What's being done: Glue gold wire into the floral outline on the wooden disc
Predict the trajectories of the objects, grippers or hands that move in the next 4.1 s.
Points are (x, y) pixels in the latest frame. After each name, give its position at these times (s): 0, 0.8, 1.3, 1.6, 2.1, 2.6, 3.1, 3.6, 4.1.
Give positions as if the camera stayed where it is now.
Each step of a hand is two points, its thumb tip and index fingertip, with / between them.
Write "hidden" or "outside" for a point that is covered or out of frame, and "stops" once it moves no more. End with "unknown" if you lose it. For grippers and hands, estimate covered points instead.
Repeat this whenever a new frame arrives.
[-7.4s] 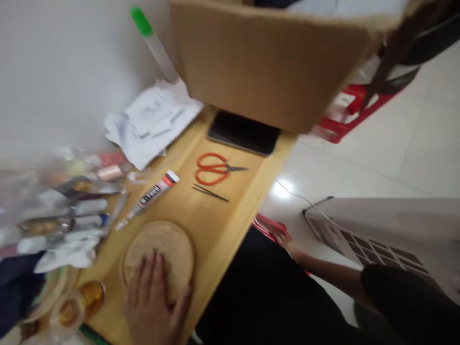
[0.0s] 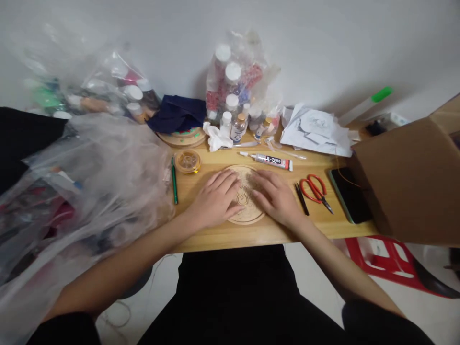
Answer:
left hand: (241, 202)/(240, 181) (241, 204)/(242, 186) (242, 204)/(240, 186) (242, 205)/(240, 186) (240, 204)/(240, 186) (239, 203)/(240, 186) (237, 198)/(236, 177) (232, 194)/(235, 176) (240, 208)/(244, 181)
right hand: (253, 191)/(249, 177) (246, 208)/(243, 184) (244, 210)/(242, 183) (244, 210)/(241, 184) (246, 209)/(243, 183) (247, 210)/(243, 190) (248, 209)/(244, 189) (247, 206)/(246, 188) (266, 191)/(261, 184)

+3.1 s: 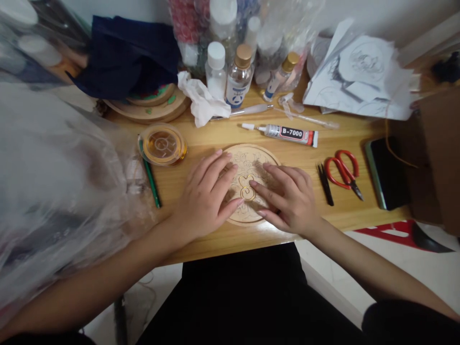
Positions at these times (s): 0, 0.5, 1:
left hand: (242, 197)/(239, 168) (234, 191)/(237, 166) (246, 206)/(250, 171)
right hand: (257, 211)/(250, 184) (255, 206)/(253, 182) (283, 187)/(276, 176)

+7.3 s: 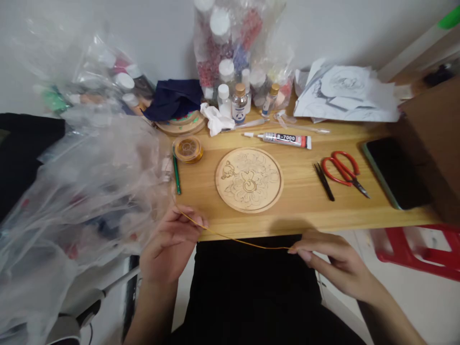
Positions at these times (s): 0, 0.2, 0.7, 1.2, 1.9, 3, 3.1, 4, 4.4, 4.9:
length of gold wire: (241, 241) (251, 240) (288, 197) (272, 193) (273, 194) (237, 256) (235, 251) (234, 257) stops
left hand: (184, 232)/(190, 216) (182, 216)/(190, 222) (213, 216)/(214, 208) (229, 212)/(231, 208) (245, 221)/(248, 213) (190, 212)/(198, 195) (191, 212)/(200, 196) (191, 212)/(196, 192) stops
right hand: (300, 252)/(289, 255) (319, 253)/(313, 257) (374, 237)/(368, 239) (318, 226)/(302, 206) (288, 216)/(284, 198) (257, 193)/(249, 175) (256, 195)/(246, 175) (257, 203)/(243, 179) (256, 204)/(243, 176) (254, 202)/(244, 172)

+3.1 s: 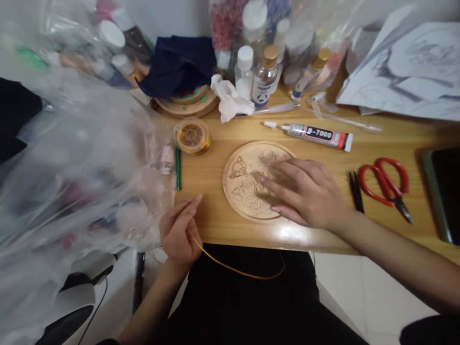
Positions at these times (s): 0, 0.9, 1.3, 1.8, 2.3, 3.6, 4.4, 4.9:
length of gold wire: (237, 271) (235, 285) (237, 283) (238, 283) (236, 283) (239, 274) (272, 282) hidden
left hand: (192, 217)/(202, 199) (191, 216)/(198, 195) (189, 216)/(198, 196) (190, 217)/(196, 196) (190, 216)/(195, 194) (190, 216)/(193, 196) (268, 308)/(272, 276) unknown
right hand: (270, 206)/(260, 179) (269, 214)/(256, 182) (268, 216)/(255, 179) (266, 213)/(257, 173) (267, 210)/(260, 174) (275, 207)/(267, 181) (299, 301)/(275, 277) unknown

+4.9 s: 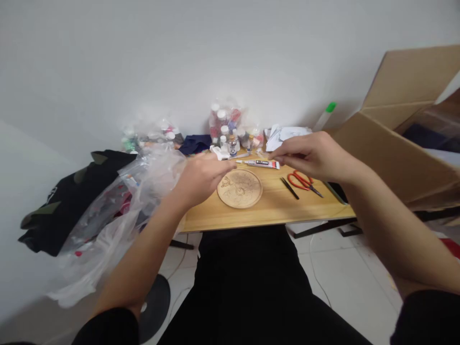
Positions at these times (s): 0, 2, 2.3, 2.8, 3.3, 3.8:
length of gold wire: (253, 161) (269, 161) (251, 172) (249, 169) stops
left hand: (226, 166)/(235, 168) (183, 166)/(176, 176) (199, 182)/(200, 189) (203, 178)/(203, 182) (207, 178)/(208, 184) (208, 178)/(211, 178)
right hand: (276, 159)/(266, 164) (357, 161)/(359, 157) (297, 171)/(303, 174) (286, 165)/(292, 168) (291, 165)/(289, 166) (280, 162)/(278, 164)

